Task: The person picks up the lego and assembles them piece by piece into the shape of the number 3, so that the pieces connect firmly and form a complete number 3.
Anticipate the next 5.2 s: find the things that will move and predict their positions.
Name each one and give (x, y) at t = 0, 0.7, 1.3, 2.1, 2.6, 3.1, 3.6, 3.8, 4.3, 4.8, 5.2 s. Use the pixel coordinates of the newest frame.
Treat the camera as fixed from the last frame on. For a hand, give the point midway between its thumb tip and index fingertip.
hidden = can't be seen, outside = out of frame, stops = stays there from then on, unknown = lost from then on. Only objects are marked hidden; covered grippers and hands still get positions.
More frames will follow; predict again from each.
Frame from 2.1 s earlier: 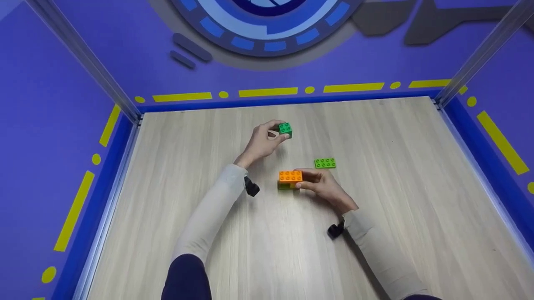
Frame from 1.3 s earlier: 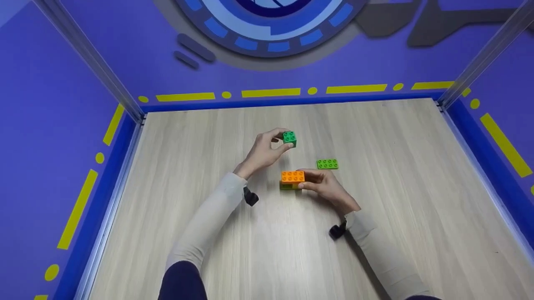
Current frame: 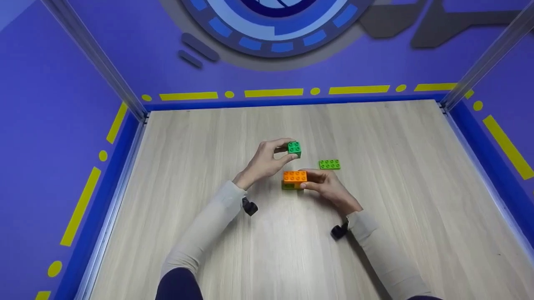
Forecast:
dark green square lego brick: (295, 148) (299, 154) (301, 160) (301, 166) (302, 169) stops
left hand: (301, 152) (304, 158) (306, 165) (306, 170) (307, 173) stops

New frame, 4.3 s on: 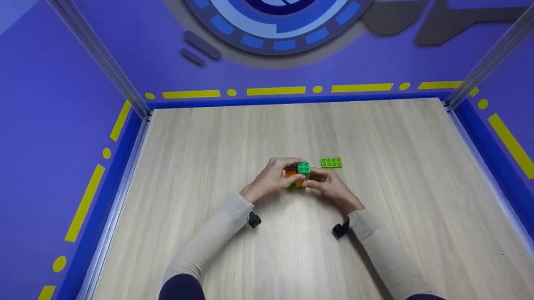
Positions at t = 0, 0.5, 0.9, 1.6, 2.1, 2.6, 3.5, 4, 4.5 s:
left hand: (309, 174) (309, 173) (309, 174) (309, 178) (309, 177) (308, 175) (296, 178) stops

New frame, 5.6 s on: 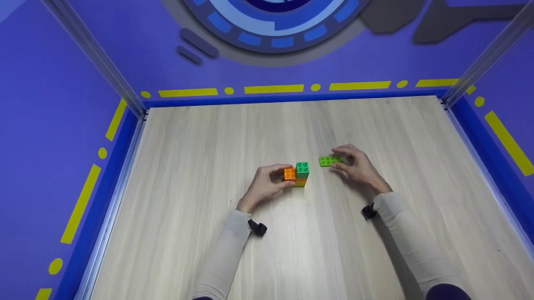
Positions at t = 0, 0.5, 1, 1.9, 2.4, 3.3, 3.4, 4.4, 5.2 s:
lime green flat lego plate: (330, 161) (330, 161) (331, 158) (329, 152) (326, 150) (315, 150) (315, 151) (302, 157) (297, 163)
right hand: (334, 161) (332, 164) (332, 162) (330, 156) (328, 154) (317, 155) (316, 155) (305, 163) (300, 168)

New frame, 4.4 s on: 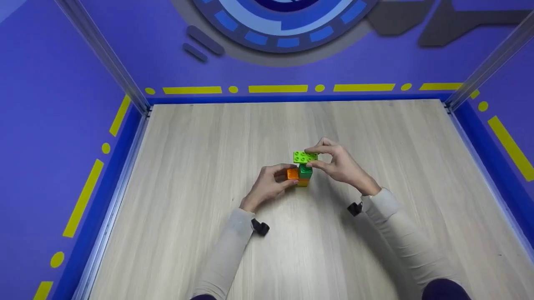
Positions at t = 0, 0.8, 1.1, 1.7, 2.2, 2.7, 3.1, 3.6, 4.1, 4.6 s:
lime green flat lego plate: (305, 157) (300, 162) (301, 163) stops
right hand: (308, 162) (303, 168) (303, 169) (303, 170) (303, 170) (303, 171) (304, 172) (304, 170) (305, 172) (305, 176)

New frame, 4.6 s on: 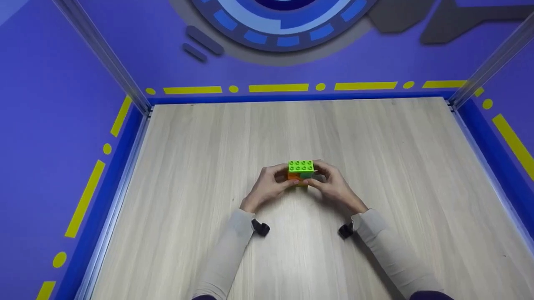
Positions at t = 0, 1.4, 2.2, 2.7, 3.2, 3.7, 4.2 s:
dark green square lego brick: (307, 175) (308, 155) (306, 141) (305, 135) (302, 133) (301, 136) (300, 139)
lime green flat lego plate: (301, 167) (303, 146) (300, 132) (300, 128) (296, 126) (296, 130) (295, 134)
orange, yellow and lime lego stack: (298, 179) (303, 171) (301, 158) (301, 152) (298, 148) (299, 152) (297, 154)
left hand: (301, 178) (297, 168) (295, 154) (295, 148) stops
right hand: (306, 176) (311, 164) (311, 151) (311, 146) (308, 142) (308, 145) (307, 148)

